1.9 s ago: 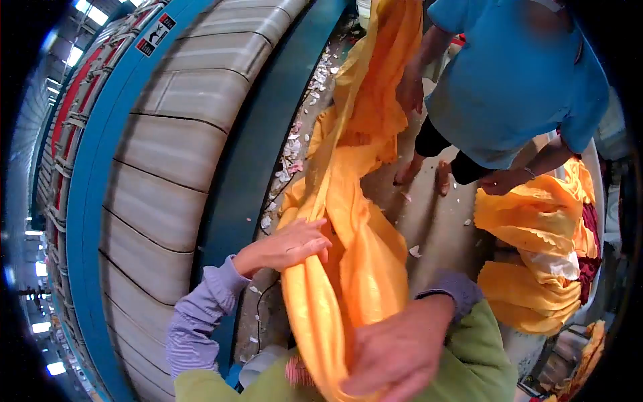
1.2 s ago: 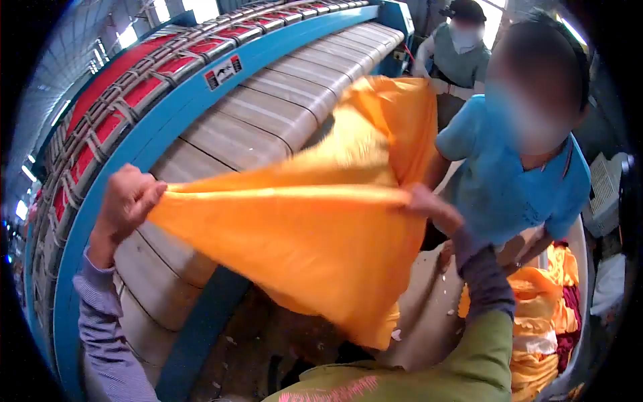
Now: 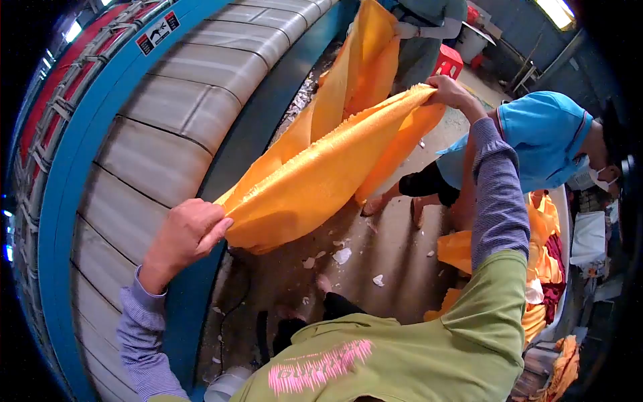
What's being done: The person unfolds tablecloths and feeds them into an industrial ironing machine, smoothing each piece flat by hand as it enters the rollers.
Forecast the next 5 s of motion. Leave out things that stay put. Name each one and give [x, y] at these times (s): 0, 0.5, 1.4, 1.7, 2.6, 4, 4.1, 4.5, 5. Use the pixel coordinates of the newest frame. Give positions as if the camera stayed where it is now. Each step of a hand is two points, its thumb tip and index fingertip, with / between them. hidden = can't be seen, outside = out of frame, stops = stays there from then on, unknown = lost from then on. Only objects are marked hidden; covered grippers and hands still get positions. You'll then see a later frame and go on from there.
plain orange tablecloth: [321, 166] [328, 152] [299, 141] [322, 127] [253, 168] [286, 159] [285, 154] [282, 153] [364, 134]
left hand: [229, 223]/[215, 224] [263, 264]/[255, 257] [254, 263]/[243, 261] [230, 264]/[228, 269] [190, 315]/[191, 315] [206, 316]/[200, 315] [202, 309]/[196, 307] [284, 244]/[276, 240] [301, 231]/[291, 231]
right hand: [421, 102]/[421, 89] [433, 78]/[434, 69] [394, 33]/[394, 25] [426, 45]/[427, 38] [336, 50]/[325, 41] [407, 50]/[404, 39] [407, 48]/[405, 38] [313, 153]/[296, 136] [442, 144]/[444, 136]

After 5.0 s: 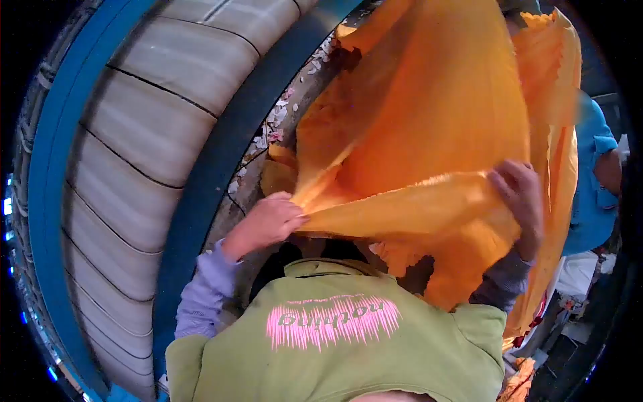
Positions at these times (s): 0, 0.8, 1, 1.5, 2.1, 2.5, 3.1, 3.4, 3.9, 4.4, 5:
plain orange tablecloth: [412, 141] [284, 200] [325, 271] [324, 325] [243, 316] [241, 256] [307, 253] [291, 259] [231, 132] [119, 128] [134, 175]
left hand: [310, 234]/[299, 229] [216, 340]/[215, 331] [211, 366]/[206, 358] [216, 350]/[207, 342] [207, 339]/[200, 329] [212, 325]/[205, 316] [227, 320]/[225, 312] [239, 337]/[222, 348] [201, 254]/[161, 206] [103, 193]/[96, 180] [209, 247]/[203, 246]
right hand: [494, 185]/[500, 177] [268, 300]/[275, 289] [257, 321]/[260, 311] [258, 310]/[261, 302] [241, 294]/[242, 289] [245, 279]/[245, 274] [279, 267]/[251, 249] [265, 289]/[217, 267] [181, 216]/[164, 215] [116, 134]/[108, 124] [111, 152]/[103, 132]

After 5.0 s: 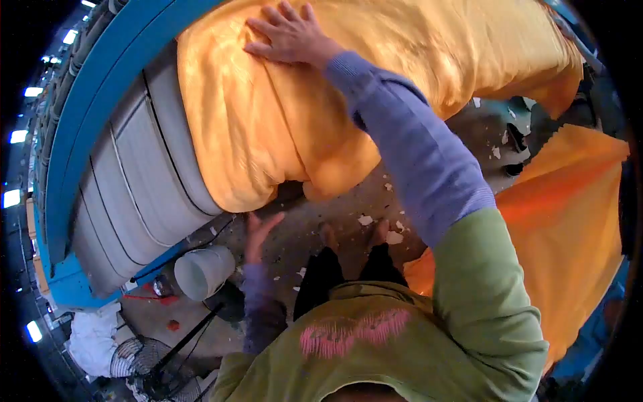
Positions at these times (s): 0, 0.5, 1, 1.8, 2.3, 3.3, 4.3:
plain orange tablecloth: [311, 111] [284, 120] [471, 133] [568, 207] [568, 207] hidden hidden
orange scalloped tablecloth: [558, 226] [558, 226] [558, 226] [483, 236] [454, 194] [475, 111] [248, 207]
left hand: [274, 220]/[265, 213] [95, 231]/[86, 226] [314, 259]/[319, 236] [478, 342]/[526, 309] [390, 236]/[379, 212] [317, 255]/[310, 232] [143, 295]/[140, 287]
right hand: [250, 50]/[253, 20] [348, 159]/[360, 111] [331, 161]/[344, 134] [467, 273]/[479, 261] [428, 277]/[441, 249] [400, 49]/[418, 26] [280, 165]/[284, 114]

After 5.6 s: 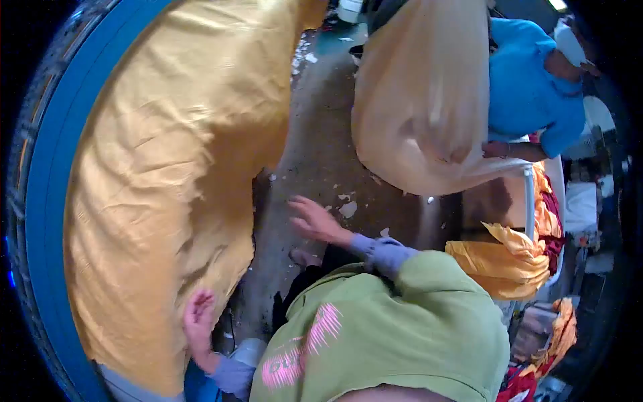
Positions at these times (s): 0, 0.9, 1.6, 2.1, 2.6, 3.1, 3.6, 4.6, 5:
white satin tablecloth: [422, 106] [422, 109] [369, 81] [321, 148] [114, 394] [128, 224] [171, 226] [199, 207] [192, 233]
left hand: [211, 310]/[204, 293] [407, 148]/[387, 116] [300, 240]/[302, 221] [297, 296]/[295, 271] outside outside [99, 346]/[102, 346] [228, 336]/[227, 331] [201, 349]/[196, 346]
right hand: [298, 224]/[296, 209] [339, 177]/[340, 169] [350, 201]/[337, 138] [312, 291]/[310, 277] outside outside [180, 275]/[148, 254] [216, 203]/[200, 171] [155, 203]/[145, 175]

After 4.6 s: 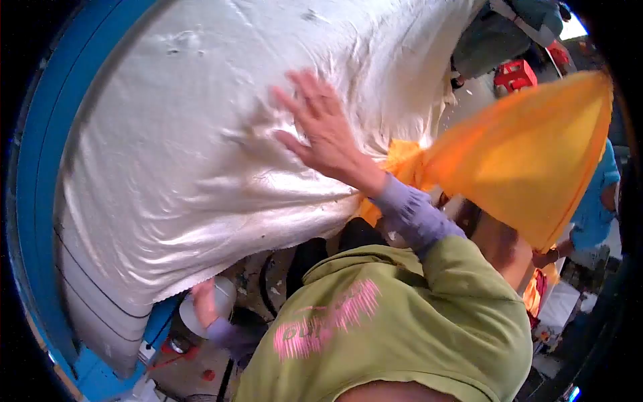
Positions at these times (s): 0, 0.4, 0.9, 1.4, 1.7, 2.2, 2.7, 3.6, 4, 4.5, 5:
white satin tablecloth: [251, 131] [240, 160] [327, 106] [327, 106] [327, 106] [327, 106] [327, 106] hidden hidden hidden hidden
gold swirl-patterned tablecloth: [522, 156] [522, 156] [522, 156] [528, 196] [501, 187] [489, 185] [530, 239] [487, 233] [432, 177] [388, 195] [376, 209]
left hand: [206, 276]/[206, 270] [172, 281]/[167, 274] [122, 344]/[118, 339] [401, 248]/[404, 214] [378, 216]/[371, 195] [373, 264]/[366, 262] [372, 252]/[372, 242] [392, 304]/[384, 290] [353, 259]/[338, 253] [345, 279]/[336, 273] [324, 377]/[308, 380]
right hand: [276, 135]/[277, 90] [201, 103]/[205, 64] [417, 233]/[416, 238] [454, 197]/[464, 188] [463, 226]/[453, 203] [459, 179]/[447, 166] [563, 268]/[566, 253] [422, 289]/[430, 266] [355, 234]/[348, 207] [415, 275]/[420, 262] [439, 251]/[438, 247]

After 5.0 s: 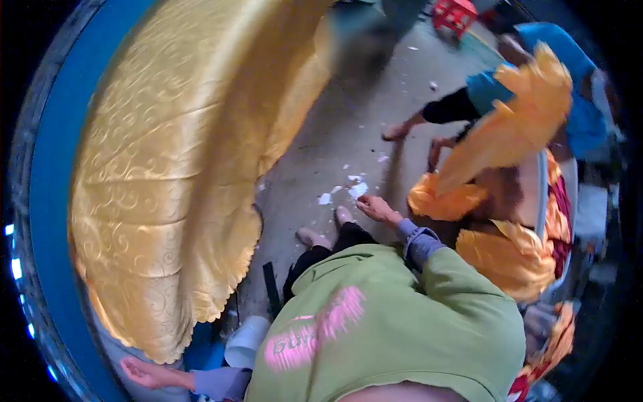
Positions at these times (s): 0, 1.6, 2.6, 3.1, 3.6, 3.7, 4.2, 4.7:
gold swirl-patterned tablecloth: [502, 131] [402, 91] [362, 110] [285, 156] [110, 261] [114, 261] [151, 180] [150, 190]
left hand: [129, 356]/[123, 356] [358, 179]/[334, 161] [212, 231]/[214, 217] [269, 298]/[249, 288] [214, 355]/[203, 351] [200, 359]/[187, 352] [211, 296]/[202, 289] [198, 326]/[197, 324]
right hand: [358, 205]/[359, 201] [361, 138]/[329, 134] [350, 214]/[333, 218] [236, 399]/[236, 378] [119, 383]/[132, 387] [106, 324]/[113, 334] [150, 272]/[126, 240] [148, 242]/[127, 207]

